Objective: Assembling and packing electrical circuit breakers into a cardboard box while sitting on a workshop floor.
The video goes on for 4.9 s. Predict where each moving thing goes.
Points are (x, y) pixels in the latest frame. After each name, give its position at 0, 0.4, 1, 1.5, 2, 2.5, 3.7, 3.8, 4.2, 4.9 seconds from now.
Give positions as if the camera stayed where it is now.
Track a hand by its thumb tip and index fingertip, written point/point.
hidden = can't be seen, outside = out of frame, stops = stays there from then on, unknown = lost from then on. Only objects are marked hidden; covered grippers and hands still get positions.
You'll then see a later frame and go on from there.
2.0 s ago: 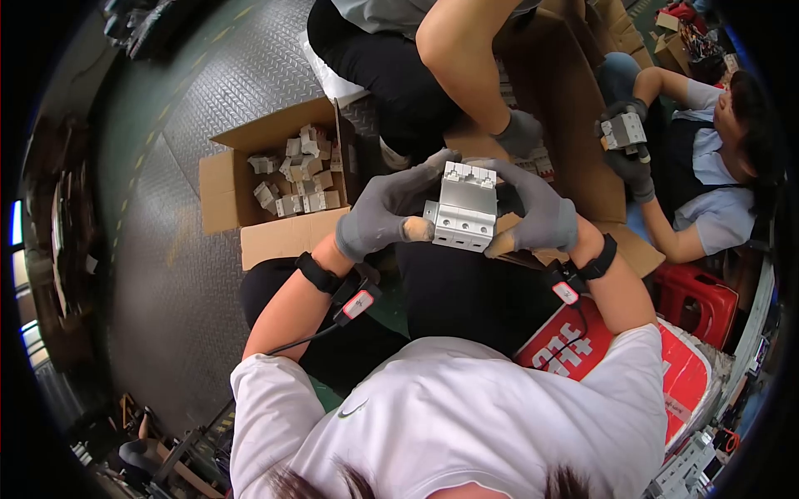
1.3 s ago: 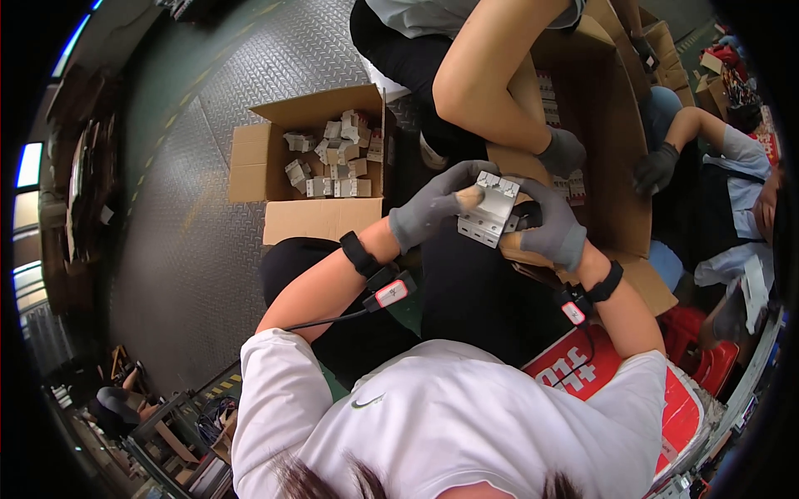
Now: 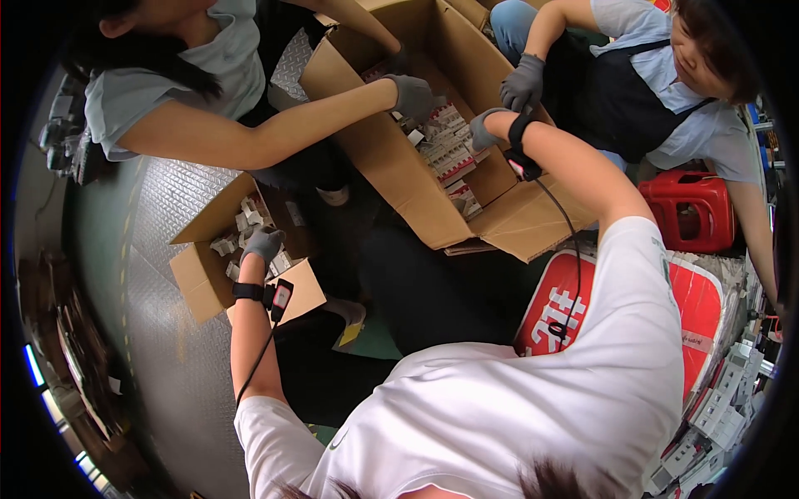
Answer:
left hand: (282, 235)/(278, 233) (318, 244)/(310, 233) (323, 254)/(314, 241) (333, 259)/(324, 239) (329, 257)/(319, 239) (318, 240)/(322, 201) (420, 383)/(395, 224) (424, 369)/(400, 213) (423, 395)/(384, 248) (356, 190)/(358, 160)
right hand: (477, 155)/(483, 146) (465, 218)/(464, 206) (471, 212)/(467, 198) (474, 206)/(465, 194) (460, 206)/(468, 195) (464, 212)/(465, 212) (463, 216)/(476, 217) (462, 213)/(478, 215) (469, 203)/(474, 198) (414, 146)/(425, 125)

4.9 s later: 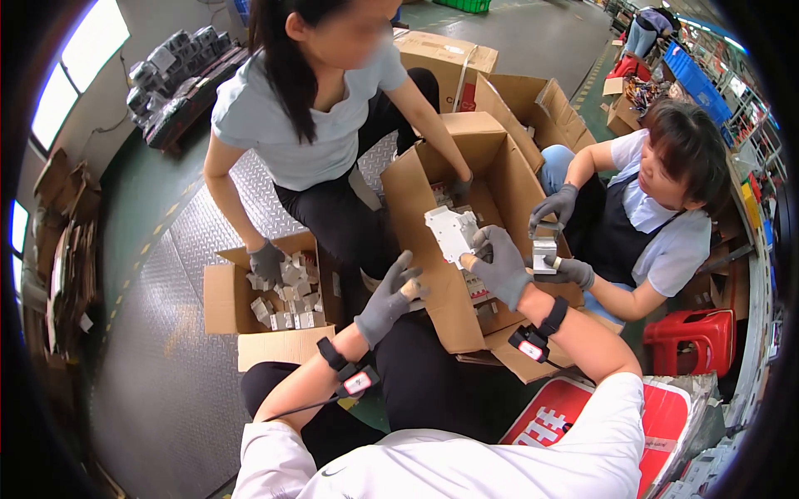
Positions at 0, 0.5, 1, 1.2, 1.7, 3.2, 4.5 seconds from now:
white three-pole circuit breaker: (452, 233) (400, 295) (402, 301) (403, 301) (403, 303) (380, 270) (393, 279)
left hand: (412, 284)/(415, 261) (383, 292)/(396, 258) (392, 292)/(400, 272) (392, 292)/(400, 274) (390, 292)/(404, 278) (364, 262)/(393, 253) (358, 257)/(403, 256)
right hand: (462, 264)/(475, 249) (490, 281)/(495, 282) (474, 266)/(480, 254) (470, 260)/(475, 248) (482, 258)/(484, 248) (408, 287)/(423, 245) (400, 318)/(409, 252)

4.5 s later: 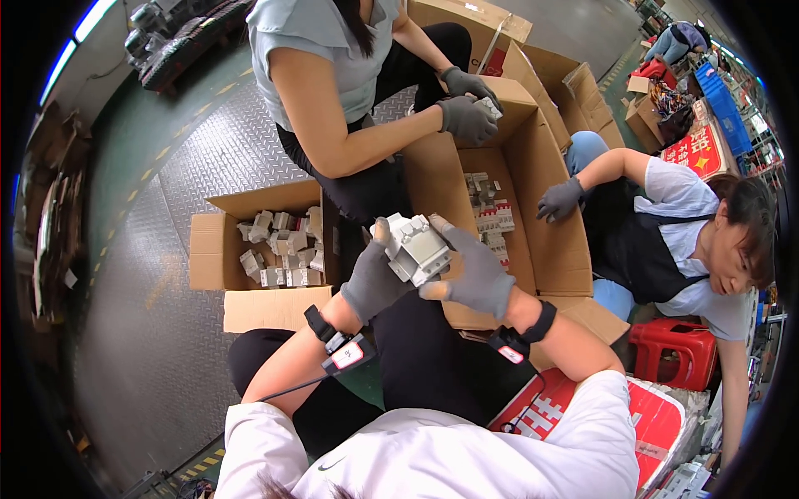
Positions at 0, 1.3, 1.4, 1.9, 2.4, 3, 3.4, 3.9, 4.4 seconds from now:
white three-pole circuit breaker: (416, 247) (426, 246) (424, 246) (427, 251) (418, 268) (413, 290) (411, 291) (280, 255) (295, 270)
left hand: (377, 218)/(427, 222) (401, 274)/(407, 199) (397, 282)/(410, 200) (400, 272)/(403, 205) (410, 249)/(425, 241) (418, 279)/(422, 266) (417, 281)/(421, 267) (282, 234)/(290, 235) (293, 256)/(281, 247)
right hand: (421, 293)/(435, 218) (438, 294)/(435, 199) (441, 297)/(434, 201) (436, 287)/(430, 217) (426, 296)/(426, 252) (423, 313)/(421, 276) (421, 314)/(419, 276) (431, 296)/(431, 269) (469, 278)/(467, 264)

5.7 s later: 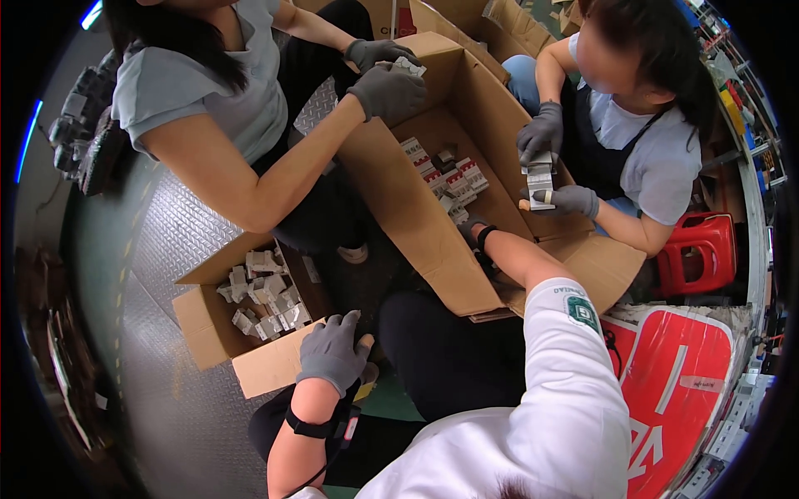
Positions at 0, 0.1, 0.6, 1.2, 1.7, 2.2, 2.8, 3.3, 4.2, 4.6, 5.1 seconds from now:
white circuit breaker with red switches: hidden (455, 209) (464, 181) (389, 330) (385, 326) (377, 317) (374, 310) (365, 300) (353, 291) (352, 277) (345, 269)
grey breaker cover: hidden hidden hidden hidden hidden hidden (483, 208) (412, 279) (390, 248) (411, 236) (389, 275)
left hand: (366, 341)/(352, 314) (362, 340)/(348, 313) (385, 324)/(364, 289) (371, 321)/(389, 298) (369, 328)/(380, 297) (335, 315)/(381, 286) (353, 311)/(389, 284) (354, 320)/(383, 267) (332, 302)/(366, 258) (305, 274)/(354, 246) (345, 276)/(330, 247)
right hand: (457, 236)/(463, 228) (456, 229)/(463, 219) (477, 180)/(461, 200) (454, 260)/(465, 257) (497, 259)/(497, 254) (498, 274)/(497, 268) (493, 203)/(481, 188) (424, 270)/(406, 265) (397, 287)/(382, 232) (411, 266)/(407, 222) (383, 309)/(387, 258)

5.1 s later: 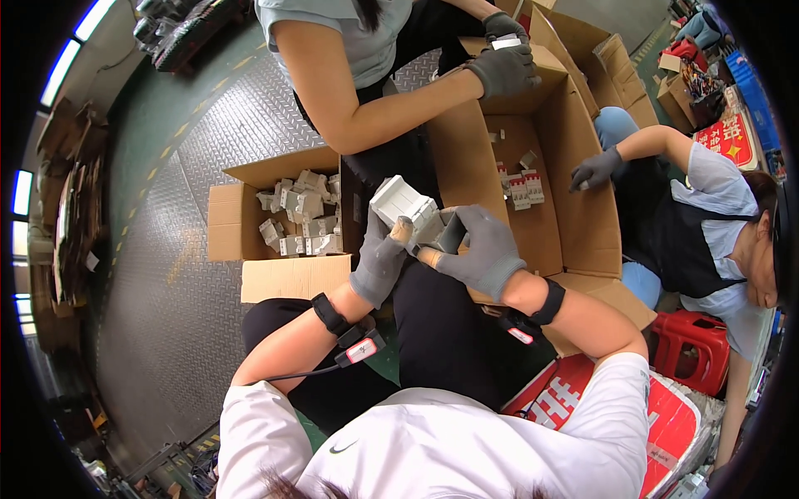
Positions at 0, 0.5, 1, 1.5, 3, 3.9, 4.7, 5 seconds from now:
white circuit breaker with red switches: (404, 211) (405, 213) (405, 214) (407, 211) (453, 243) (460, 259) (339, 244) (299, 242)
grey breaker cover: (443, 231) (433, 226) (434, 228) (430, 234) (458, 238) (464, 265) hidden hidden
left hand: (405, 215)/(397, 188) (408, 224)/(402, 195) (394, 210)/(399, 185) (397, 210)/(406, 182) (424, 251)/(448, 229) (434, 282)/(442, 211) (342, 235)/(340, 225) (300, 221)/(297, 229)
right hand: (426, 257)/(446, 216) (419, 253)/(449, 222) (419, 252)/(456, 222) (406, 253)/(443, 223) (461, 287)/(450, 206) (474, 286)/(461, 215) (490, 261)/(485, 222) (521, 182)/(523, 178)

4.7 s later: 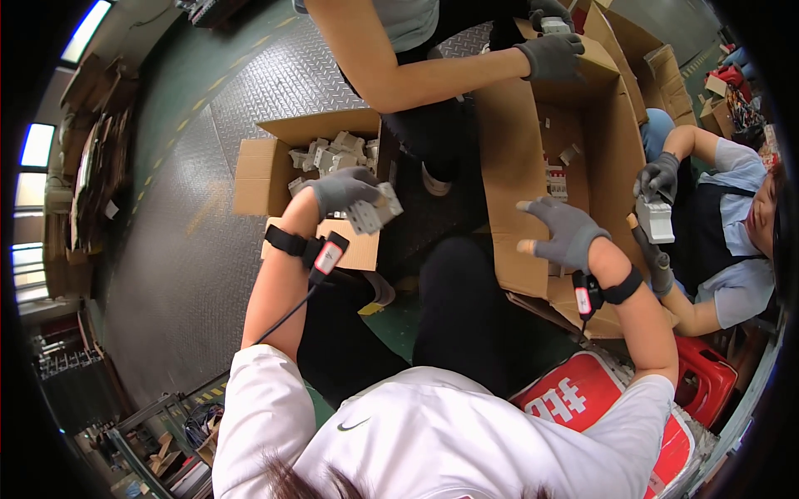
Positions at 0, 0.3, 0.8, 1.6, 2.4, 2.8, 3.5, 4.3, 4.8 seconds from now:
white circuit breaker with red switches: (372, 208) (328, 203) (342, 202) (361, 190) stops
left hand: (376, 200)/(375, 190) (331, 182)/(327, 190) (356, 175)/(343, 171) (410, 229)/(406, 200) (413, 244)/(412, 215) (411, 251)/(410, 219) (421, 254)/(416, 219) (416, 255)/(415, 222) (441, 247)/(441, 223)
right hand: (526, 247)/(525, 207) (568, 171)/(569, 168) (561, 208)/(572, 212) (534, 236)/(537, 231) (530, 263)/(535, 259) (519, 236)/(518, 240) (518, 255)/(521, 255) (527, 269)/(530, 264) (577, 249)/(571, 227)

